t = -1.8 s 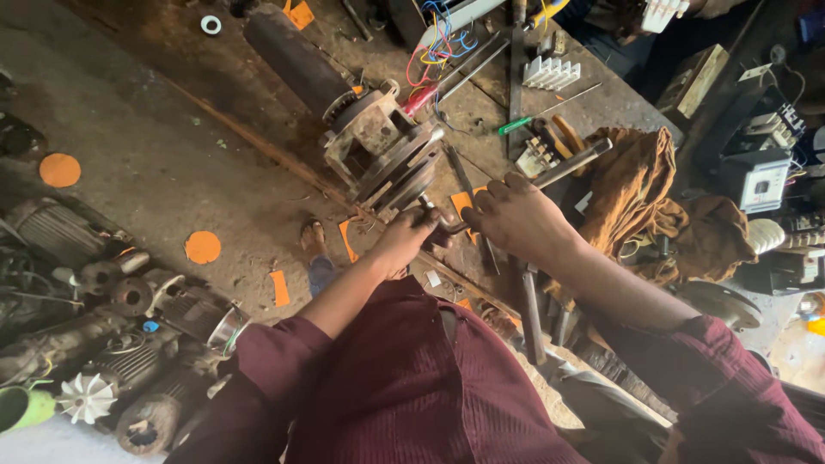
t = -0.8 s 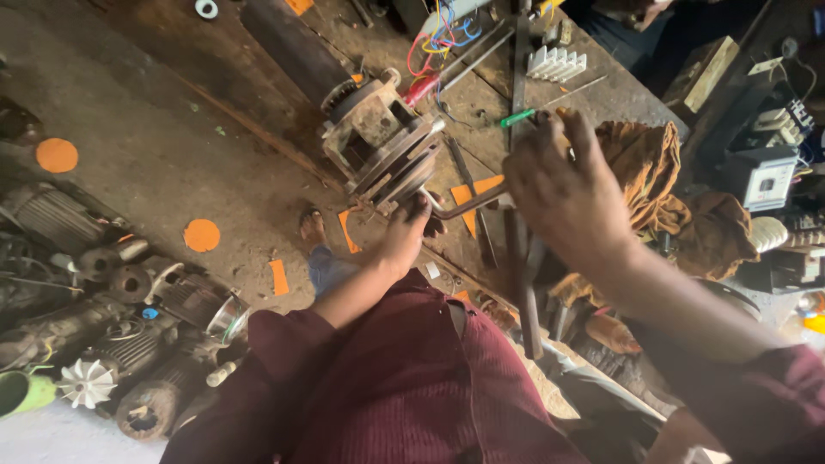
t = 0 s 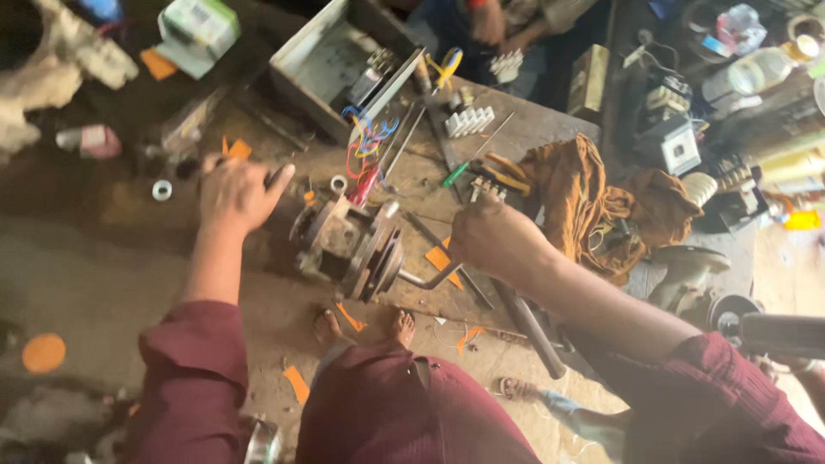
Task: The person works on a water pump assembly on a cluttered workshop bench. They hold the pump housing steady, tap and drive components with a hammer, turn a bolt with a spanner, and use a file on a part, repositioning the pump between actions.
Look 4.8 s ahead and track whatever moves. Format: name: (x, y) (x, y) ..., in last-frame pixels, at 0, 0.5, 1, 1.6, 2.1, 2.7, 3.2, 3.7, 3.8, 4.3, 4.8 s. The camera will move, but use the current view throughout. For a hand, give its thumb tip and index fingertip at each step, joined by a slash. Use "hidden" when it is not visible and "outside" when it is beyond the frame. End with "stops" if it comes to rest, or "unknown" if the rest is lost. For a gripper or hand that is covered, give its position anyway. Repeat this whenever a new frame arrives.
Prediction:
left hand: (289, 164)/(267, 169) (211, 109)/(168, 64) (285, 167)/(269, 177) (283, 168)/(266, 181) (282, 167)/(266, 179) (288, 168)/(272, 174) (283, 163)/(265, 176) (279, 162)/(270, 177) (280, 161)/(271, 177) (274, 165)/(268, 178) (278, 165)/(263, 179)
right hand: (481, 243)/(484, 245) (480, 247)/(486, 249) (476, 248)/(483, 251) (477, 245)/(486, 248) (477, 243)/(488, 247) (474, 234)/(485, 240) (470, 235)/(480, 236) (460, 235)/(472, 233) (460, 234)/(472, 232) (463, 233)/(470, 232) (469, 234)/(477, 232)

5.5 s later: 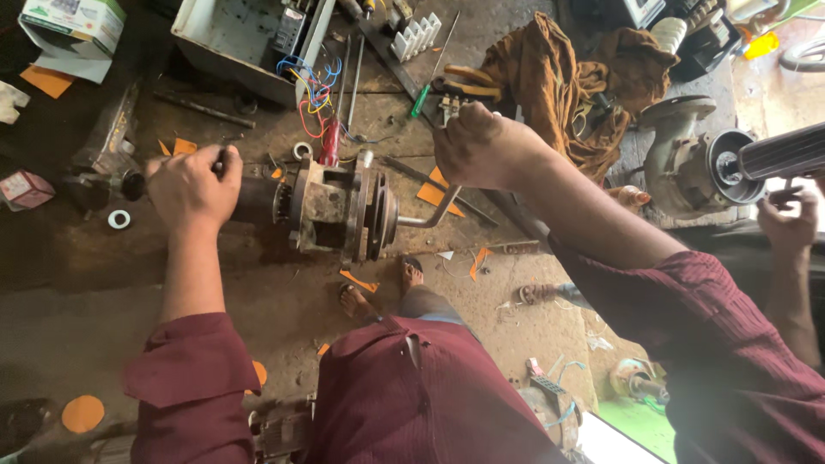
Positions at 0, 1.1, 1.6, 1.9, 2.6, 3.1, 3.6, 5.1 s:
left hand: (231, 146)/(223, 166) (226, 150)/(222, 169) (225, 151)/(219, 169) (225, 151)/(219, 170) (220, 159)/(218, 172) (214, 164)/(218, 176) (215, 164)/(217, 177) (222, 156)/(222, 170)

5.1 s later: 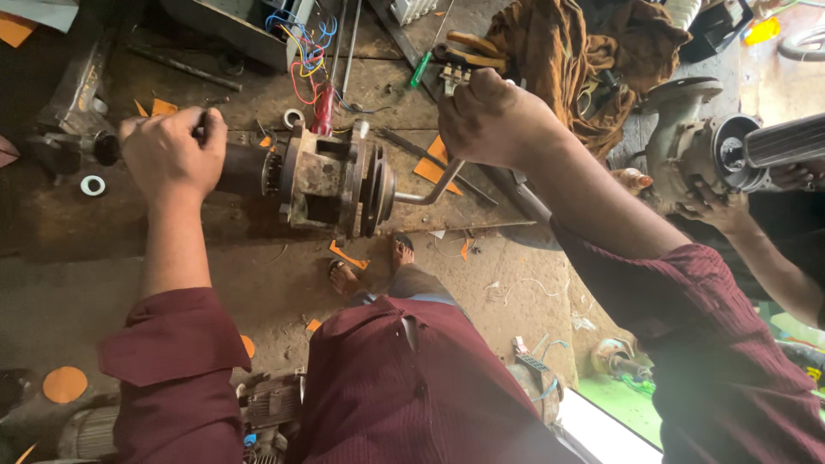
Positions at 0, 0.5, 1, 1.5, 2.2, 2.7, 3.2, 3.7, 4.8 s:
L-shaped steel socket wrench: (456, 162) (456, 164) (454, 165) (455, 165) (455, 165) (455, 164) (455, 164) (454, 166) (429, 152)
left hand: (206, 119)/(206, 134) (201, 124)/(201, 137) (196, 131)/(203, 141) (196, 130)/(207, 142) (198, 128)/(209, 141) (198, 128)/(211, 139) (201, 126)/(212, 138) (227, 100)/(219, 89) (450, 182)/(436, 170)
right hand: (463, 115)/(475, 118) (462, 117)/(472, 117) (460, 121)/(473, 122) (460, 116)/(472, 118) (459, 117)/(471, 118) (459, 115)/(472, 121) (460, 114)/(471, 117) (445, 115)/(453, 107) outside

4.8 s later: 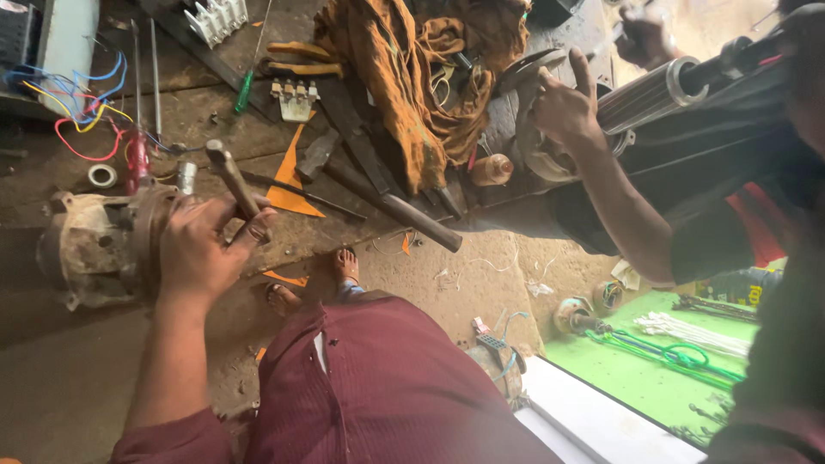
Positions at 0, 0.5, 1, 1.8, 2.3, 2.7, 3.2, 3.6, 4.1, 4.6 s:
L-shaped steel socket wrench: (240, 191) (231, 190) (233, 187) (247, 196) (231, 197) (229, 201) (247, 212) (266, 210) hidden hidden
water pump assembly with rotor and impeller: (85, 250) (85, 250) (85, 250) (85, 250) (85, 250) (106, 242) (96, 244) stops
left hand: (274, 218)/(257, 206) (271, 216)/(253, 207) (273, 214)/(255, 204) (277, 208)/(259, 187) outside outside outside/(2, 188) (293, 221)/(258, 175) (290, 204)/(289, 189) (283, 215)/(279, 219)

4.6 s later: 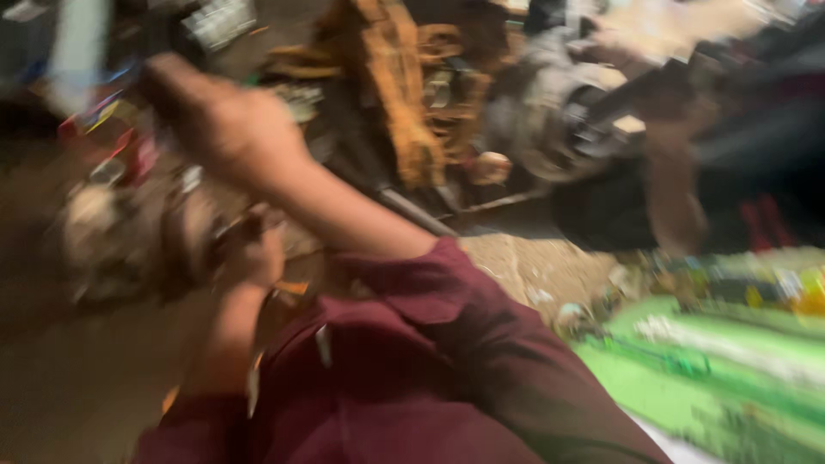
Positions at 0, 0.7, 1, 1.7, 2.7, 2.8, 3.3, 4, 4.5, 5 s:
L-shaped steel socket wrench: hidden (243, 166) (236, 170) (252, 152) (246, 149) (249, 145) (255, 144) (269, 129) (275, 115) (263, 97)
steel-headed hammer: hidden hidden hidden (407, 132) (304, 221) (315, 218) (347, 211) (390, 285) (350, 282) (283, 157)
left hand: (283, 214)/(279, 220) (256, 201)/(269, 213) (258, 204)/(270, 217) (272, 190)/(254, 181) (278, 177)/(263, 149) (277, 177)/(260, 150) (272, 169)/(277, 188) (275, 169)/(279, 189) (270, 156)/(278, 177) (266, 146)/(271, 169)
right hand: (152, 108)/(146, 59) (367, 175)/(365, 157) (400, 148)/(403, 136) (413, 146)/(419, 117) (322, 230)/(298, 206) (328, 228)/(303, 203) (358, 222)/(347, 201) (380, 262)/(343, 252) (332, 251)/(300, 258) (310, 164)/(269, 153)

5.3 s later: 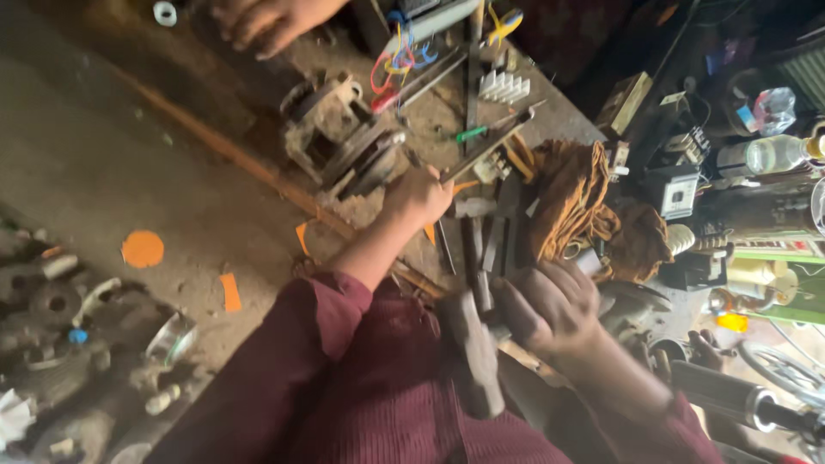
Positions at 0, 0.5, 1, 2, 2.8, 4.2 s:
L-shaped steel socket wrench: (485, 148) (484, 130) (475, 133) (496, 114) (501, 110) (511, 107)
steel-headed hammer: (503, 333) (518, 263) (526, 157) (607, 179) (622, 129) (522, 222)
left hand: (451, 176)/(437, 185) (453, 166)/(440, 176) (453, 157)/(439, 166) (457, 156)/(452, 164) (464, 155)/(454, 160) (458, 205)/(454, 170)
right hand: (506, 266)/(509, 251) (516, 246)/(509, 203) (521, 178)/(528, 144) (583, 206)/(593, 173) (586, 152)/(607, 124) (517, 238)/(531, 225)

